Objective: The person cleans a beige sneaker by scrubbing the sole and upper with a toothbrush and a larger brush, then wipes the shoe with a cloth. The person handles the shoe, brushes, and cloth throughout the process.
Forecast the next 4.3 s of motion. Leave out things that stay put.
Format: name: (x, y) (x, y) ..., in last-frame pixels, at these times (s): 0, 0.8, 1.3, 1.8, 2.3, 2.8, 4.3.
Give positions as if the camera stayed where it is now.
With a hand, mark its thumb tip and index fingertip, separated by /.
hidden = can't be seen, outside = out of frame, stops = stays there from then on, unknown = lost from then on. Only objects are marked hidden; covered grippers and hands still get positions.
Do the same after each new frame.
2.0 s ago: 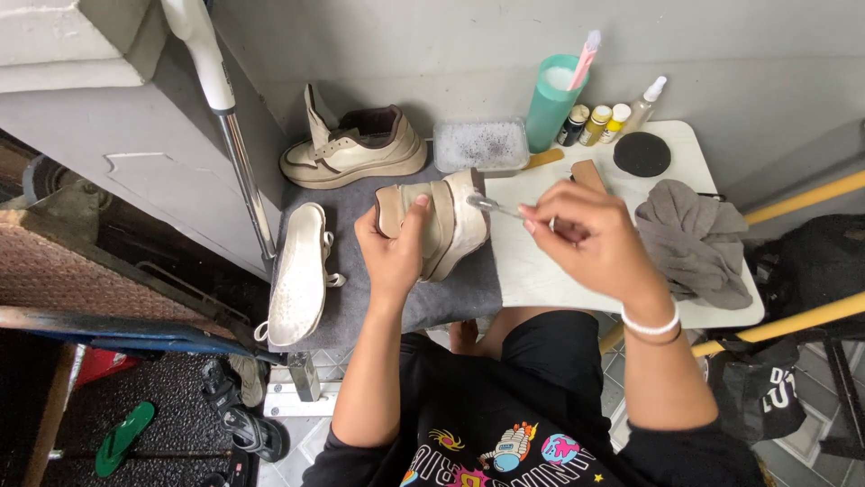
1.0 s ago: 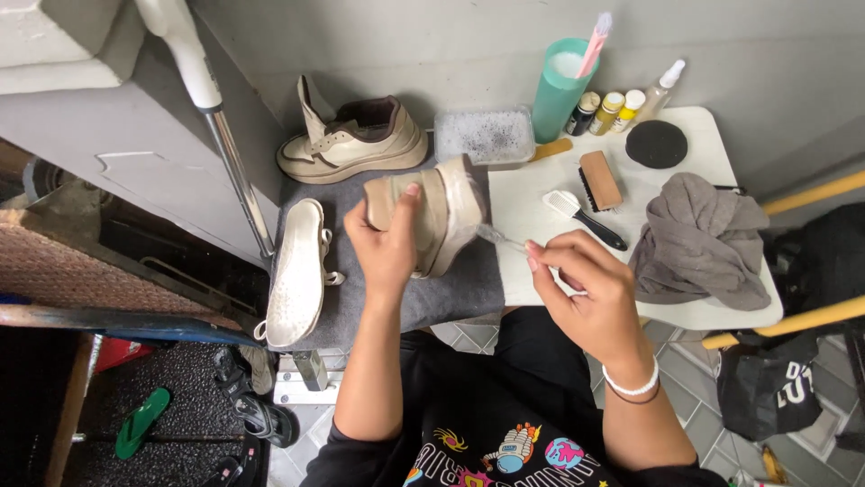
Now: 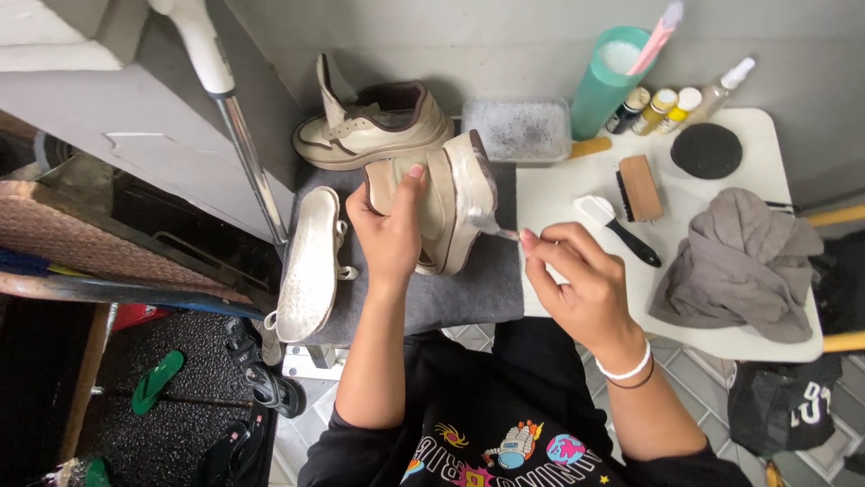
beige sneaker: (434, 202) (427, 193) (421, 193) (429, 192) (452, 196) (458, 200) (447, 193)
clear toothbrush: (518, 237) (511, 237) (497, 232) (523, 207) (526, 197) (531, 198) (525, 213)
left hand: (418, 166)/(413, 200) (409, 164)/(410, 193) (404, 166)/(410, 192) (415, 169)/(421, 194) (439, 178)/(442, 208) (444, 184)/(446, 223) (431, 178)/(437, 205)
right hand: (535, 243)/(524, 250) (526, 240)/(516, 247) (509, 234)/(502, 245) (527, 219)/(521, 234) (545, 207)/(539, 222) (550, 203)/(542, 223) (530, 225)/(526, 234)

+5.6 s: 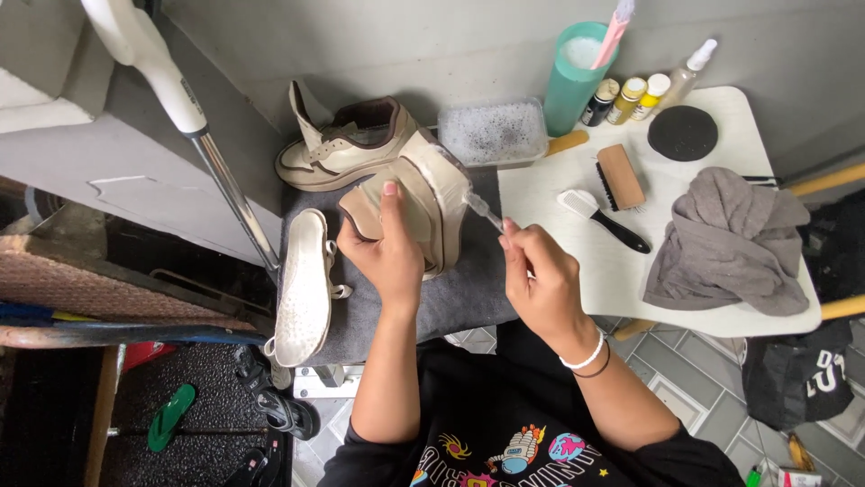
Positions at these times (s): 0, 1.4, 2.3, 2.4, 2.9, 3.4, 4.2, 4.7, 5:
clear toothbrush: (501, 226) (491, 236) (493, 220) (481, 235) (480, 236) (484, 238) (477, 240) (499, 219) (479, 243)
right hand: (502, 238)/(500, 252) (496, 239)/(492, 253) (496, 233)/(491, 245) (490, 243)/(486, 253) (484, 246)/(478, 244) (489, 246)/(484, 250) (483, 248)/(479, 257) (497, 239)/(494, 247) (486, 250)/(483, 258)

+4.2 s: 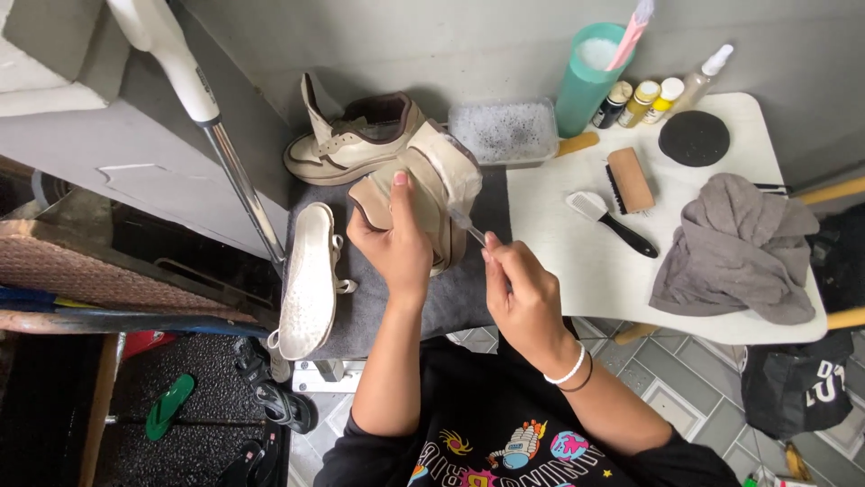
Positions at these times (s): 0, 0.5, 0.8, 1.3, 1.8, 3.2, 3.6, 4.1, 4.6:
beige sneaker: (420, 195) (418, 197) (418, 203) (410, 204) (420, 204) (432, 206) (436, 211) (442, 205) (423, 208)
clear toothbrush: (482, 239) (505, 219) (484, 242) (483, 235) (502, 206) (504, 164) (500, 188) (516, 198) (499, 199)
left hand: (405, 177)/(413, 197) (401, 180)/(410, 200) (401, 185)/(411, 206) (393, 186)/(404, 208) (402, 190)/(412, 214) (416, 196)/(425, 223) (419, 199)/(428, 225) (424, 198)/(434, 225) (405, 194)/(416, 217)
right hand: (489, 247)/(485, 257) (502, 238)/(500, 247) (490, 250)/(487, 257) (486, 244)/(483, 246) (502, 223)/(500, 233) (512, 187)/(509, 200) (518, 200)/(513, 214) (530, 213)/(523, 223) (509, 215)/(504, 220)

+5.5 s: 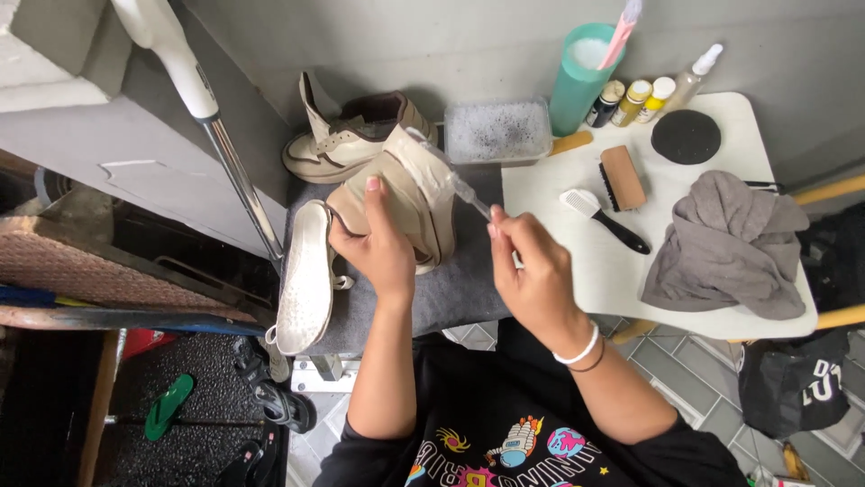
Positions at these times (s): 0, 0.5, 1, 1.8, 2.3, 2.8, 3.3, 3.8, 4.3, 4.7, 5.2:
beige sneaker: (399, 199) (390, 203) (397, 200) (402, 199) (409, 199) (421, 199) (409, 206) (413, 207) (425, 217) (426, 222) (432, 225)
clear toothbrush: (488, 215) (455, 235) (469, 232) (484, 201) hidden hidden (515, 159) (502, 180) stops
white brush with black handle: (603, 219) (603, 219) (603, 219) (603, 219) (603, 219) (603, 219) (603, 219) (603, 219) (597, 218) (594, 205) (517, 196)
left hand: (379, 181)/(389, 200) (369, 189)/(381, 209) (377, 186)/(386, 208) (381, 186)/(389, 203) (392, 183)/(400, 203) (404, 184)/(414, 204) (392, 196)/(398, 210) (395, 196)/(400, 213) (414, 203)/(412, 229) (415, 209)/(411, 234) (422, 211)/(413, 245)
right hand: (491, 226)/(487, 233) (472, 243)/(471, 251) (474, 244)/(474, 253) (484, 225)/(483, 238) (487, 211)/(487, 225) (517, 170)/(516, 181) (516, 185)/(510, 178) (580, 212)/(586, 197) (597, 231)/(600, 217) (597, 217)/(592, 185) (539, 204)/(518, 171)

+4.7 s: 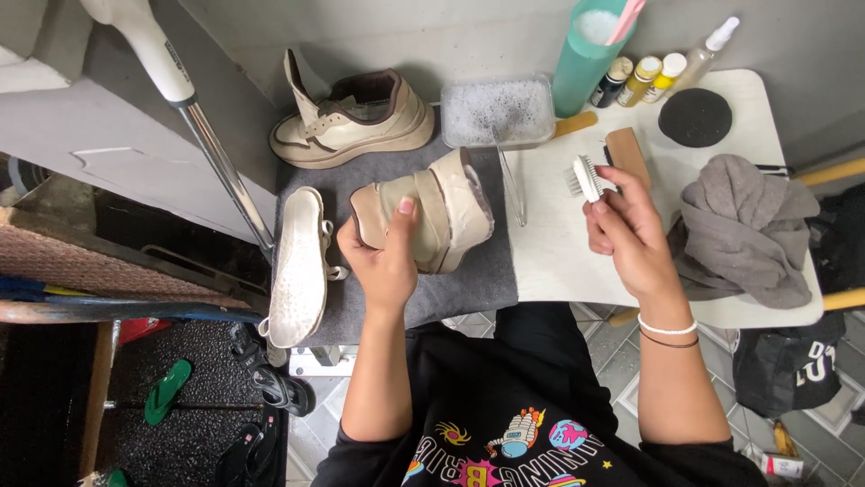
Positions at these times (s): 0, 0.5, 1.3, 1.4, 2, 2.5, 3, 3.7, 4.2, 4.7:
white brush with black handle: (603, 198) (525, 200) (500, 176) (503, 178) (503, 202) (523, 220) (532, 239) (529, 248) (526, 251) (554, 237)
left hand: (411, 200)/(407, 227) (419, 202)/(409, 238) (403, 199)/(398, 233) (405, 198)/(400, 234) (409, 196)/(400, 238) (413, 196)/(402, 236) (418, 193)/(406, 230) (418, 190)/(412, 224) (413, 186)/(409, 220) (417, 182)/(412, 218)
right hand: (601, 206)/(597, 172) (544, 196)/(522, 161) (527, 175)/(489, 151) (530, 177)/(491, 155) (536, 190)/(498, 189) (563, 212)/(505, 222) (551, 233)/(501, 245) (540, 248)/(494, 253) (535, 250)/(489, 256) (573, 240)/(542, 209)

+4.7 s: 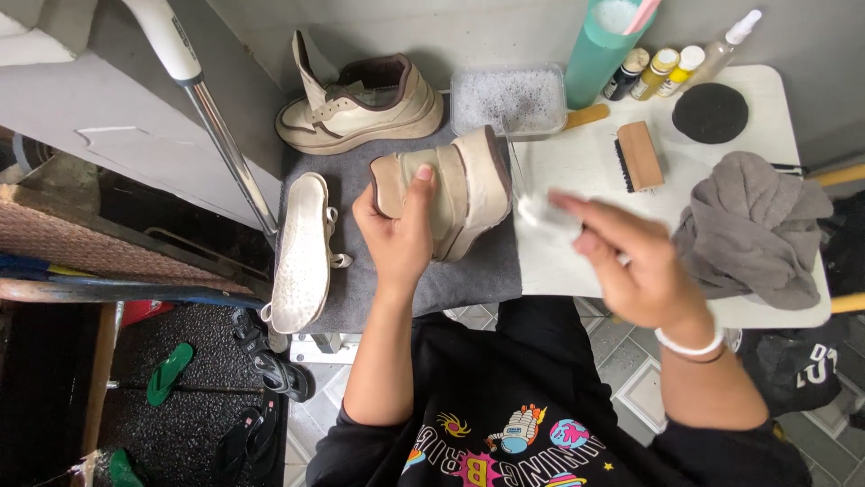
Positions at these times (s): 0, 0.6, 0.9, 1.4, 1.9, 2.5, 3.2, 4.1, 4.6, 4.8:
beige sneaker: (442, 193) (468, 200) (469, 200) (465, 200) (461, 195) (463, 191) (465, 188) (458, 189) (448, 189) (444, 188)
white brush with black handle: (568, 227) (549, 141) (542, 139) (543, 158) (550, 189) (550, 216) (541, 233) (529, 241) (589, 236) (585, 213)
left hand: (424, 171)/(419, 208) (455, 175)/(427, 224) (456, 176)/(430, 223) (451, 172)/(435, 219) (448, 173)/(444, 209) (450, 168)/(444, 211) (451, 170)/(448, 205) (446, 170)/(443, 203) (431, 171)/(429, 205) (426, 165)/(424, 200)
right hand: (582, 234)/(552, 201) (585, 120)/(518, 119) (585, 115)/(511, 124) (588, 133)/(510, 146) (605, 165)/(516, 180) (586, 201)/(516, 212) (558, 232)/(505, 234) (540, 240)/(497, 239) (584, 241)/(570, 209) (579, 217)/(574, 178)

